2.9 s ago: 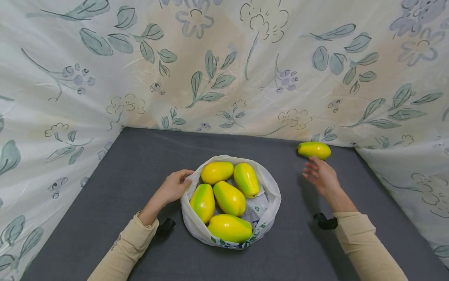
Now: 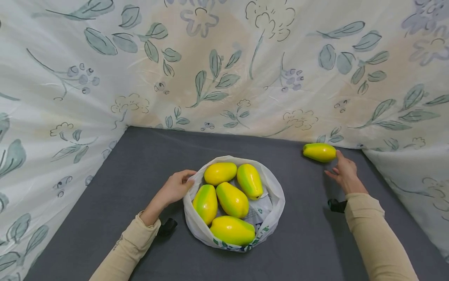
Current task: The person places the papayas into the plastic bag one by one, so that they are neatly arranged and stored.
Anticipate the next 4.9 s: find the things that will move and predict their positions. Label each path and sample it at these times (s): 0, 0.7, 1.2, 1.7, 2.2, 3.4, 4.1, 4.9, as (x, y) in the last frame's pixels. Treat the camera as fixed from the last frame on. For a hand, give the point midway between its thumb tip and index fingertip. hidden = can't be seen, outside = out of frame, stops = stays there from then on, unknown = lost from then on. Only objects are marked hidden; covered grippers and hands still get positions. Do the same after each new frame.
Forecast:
yellow-green papaya: (320, 152) (320, 152) (319, 153) (320, 153) (319, 153) (322, 150) (317, 150) (305, 150)
right hand: (345, 155) (342, 153) (339, 151) (337, 150) (335, 148) (335, 145) (331, 145) (318, 143)

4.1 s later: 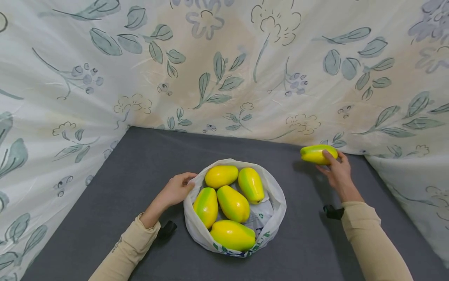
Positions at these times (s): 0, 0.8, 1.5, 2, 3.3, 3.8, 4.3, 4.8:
yellow-green papaya: (319, 155) (307, 154) (297, 157) (290, 164) (274, 182) (275, 189) (274, 196) (273, 200)
right hand: (334, 150) (321, 147) (309, 149) (301, 155) (283, 172) (282, 178) (280, 186) (279, 190)

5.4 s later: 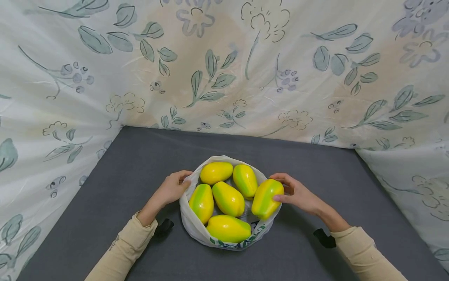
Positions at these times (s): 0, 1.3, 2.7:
yellow-green papaya: (267, 199) (261, 208) (258, 209)
right hand: (274, 189) (269, 193) (265, 192)

